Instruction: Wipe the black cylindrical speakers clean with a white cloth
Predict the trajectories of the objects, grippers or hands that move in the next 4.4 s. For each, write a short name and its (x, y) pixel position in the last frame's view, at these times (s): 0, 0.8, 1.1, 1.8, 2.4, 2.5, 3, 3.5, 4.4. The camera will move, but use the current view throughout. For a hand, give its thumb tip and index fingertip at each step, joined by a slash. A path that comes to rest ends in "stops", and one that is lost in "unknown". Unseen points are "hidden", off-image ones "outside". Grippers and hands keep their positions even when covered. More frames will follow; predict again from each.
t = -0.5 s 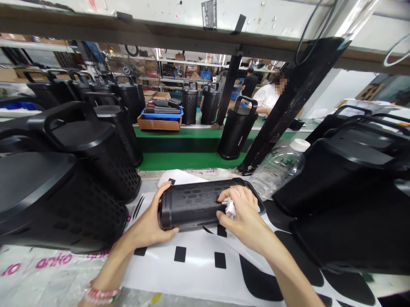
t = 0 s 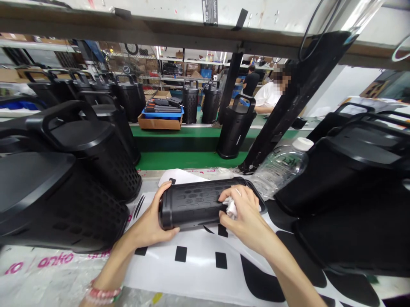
black cylindrical speaker with handle: (207, 204) (206, 204) (206, 203) (213, 202) (206, 197) (204, 197) (214, 198) (209, 218) (201, 222)
white cloth: (231, 207) (229, 207) (229, 207) (191, 202) (286, 227) (280, 239) hidden hidden hidden
left hand: (173, 224)/(169, 183) (173, 224)/(169, 183) (173, 225)/(168, 183) (177, 228)/(168, 182) (176, 218)/(167, 180) (175, 217)/(165, 180) (182, 227)/(169, 186) (180, 231)/(181, 194) (184, 245)/(178, 189)
right hand: (224, 213)/(221, 204) (222, 210)/(221, 203) (221, 209)/(221, 203) (211, 199)/(201, 181) (277, 208)/(271, 197) (276, 222)/(271, 207) (278, 171)/(271, 172) (288, 184)/(272, 164) (234, 257)/(272, 166)

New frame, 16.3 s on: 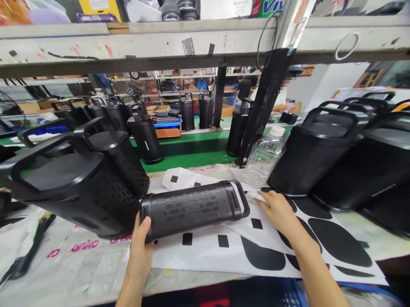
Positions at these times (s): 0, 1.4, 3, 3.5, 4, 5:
black cylindrical speaker with handle: (192, 210) (193, 212) (211, 222) (210, 221) (202, 223) (208, 217)
white cloth: (258, 196) (222, 180) (140, 208) (127, 230) (271, 182) (122, 225)
left hand: (147, 213)/(146, 203) (171, 243)/(143, 209) (177, 266)/(155, 216) (165, 250)/(156, 220) (174, 250)/(146, 212) (170, 250)/(164, 220)
right hand: (259, 197)/(256, 197) (231, 190)/(225, 176) (176, 208)/(167, 206) (152, 246)/(141, 231) (275, 187)/(265, 189) (144, 242)/(137, 231)

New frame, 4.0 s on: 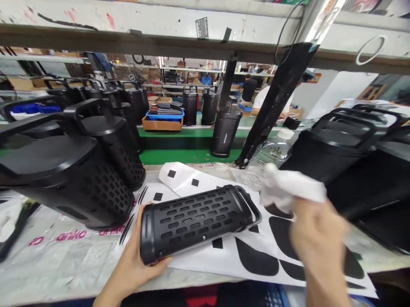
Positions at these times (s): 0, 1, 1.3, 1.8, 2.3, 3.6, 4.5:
black cylindrical speaker with handle: (197, 221) (205, 216) (206, 219) (210, 218) (212, 219) stops
white cloth: (290, 188) (141, 211) (186, 193) stops
left hand: (167, 246)/(140, 205) (163, 246)/(158, 215) (160, 270)/(148, 202) (144, 219)/(154, 198) (145, 218)/(155, 197) (149, 216)/(145, 198) (153, 215)/(145, 194)
right hand: (281, 192)/(268, 192) (136, 238)/(129, 225) (193, 192)/(191, 198) (191, 197)/(190, 199) stops

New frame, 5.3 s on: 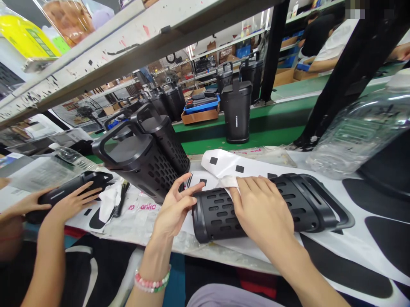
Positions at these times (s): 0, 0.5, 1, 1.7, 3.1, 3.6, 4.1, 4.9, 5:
black cylindrical speaker with handle: (266, 208) (265, 208) (265, 209) (256, 212) (249, 214) (238, 219) (274, 224) (237, 200) (227, 200)
white cloth: (229, 182) (228, 182) (228, 183) (231, 186) (299, 176) (278, 189) outside (280, 118) (294, 147)
left hand: (199, 199)/(189, 175) (200, 198)/(189, 176) (196, 202)/(189, 177) (202, 206)/(197, 191) (210, 239)/(189, 193) (213, 233)/(188, 192) (220, 271)/(193, 194) (248, 200)/(212, 144) (236, 198)/(204, 146)
right hand: (235, 185)/(235, 189) (235, 185)/(234, 189) (235, 185)/(235, 190) (236, 189)/(231, 186) (305, 184)/(289, 186) (293, 205)/(275, 185) outside (304, 106)/(295, 146) (309, 142)/(278, 173)

